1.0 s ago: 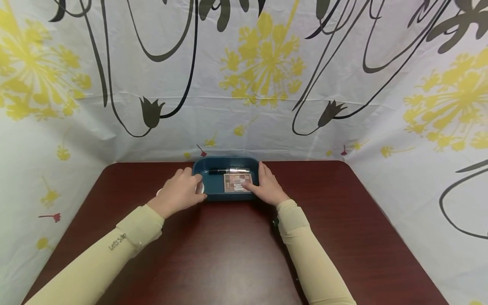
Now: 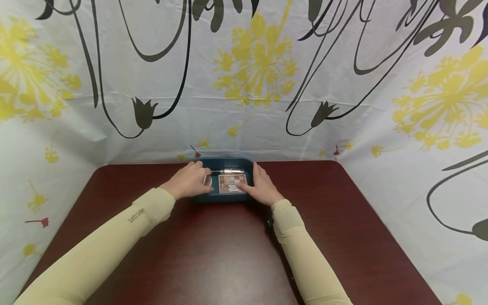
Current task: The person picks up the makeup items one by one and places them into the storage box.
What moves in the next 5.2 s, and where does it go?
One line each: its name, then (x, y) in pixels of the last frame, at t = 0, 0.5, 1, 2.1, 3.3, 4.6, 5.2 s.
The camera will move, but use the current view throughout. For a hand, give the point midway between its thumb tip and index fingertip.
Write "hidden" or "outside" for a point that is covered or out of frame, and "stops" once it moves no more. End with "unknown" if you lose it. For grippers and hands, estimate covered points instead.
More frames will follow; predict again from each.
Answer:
left hand: (213, 188) (217, 190) (217, 189) (215, 191) (218, 188) (213, 175) (189, 176)

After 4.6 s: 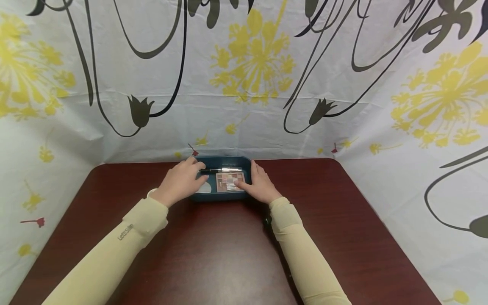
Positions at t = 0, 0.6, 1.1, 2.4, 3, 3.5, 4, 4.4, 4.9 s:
small white cosmetic jar: hidden hidden hidden (162, 192) (166, 180) (181, 174) (191, 171) (197, 172) (203, 173)
left hand: (210, 173) (186, 175) (178, 187) (167, 191) (173, 179) (187, 173) (199, 170) (205, 173) (211, 175)

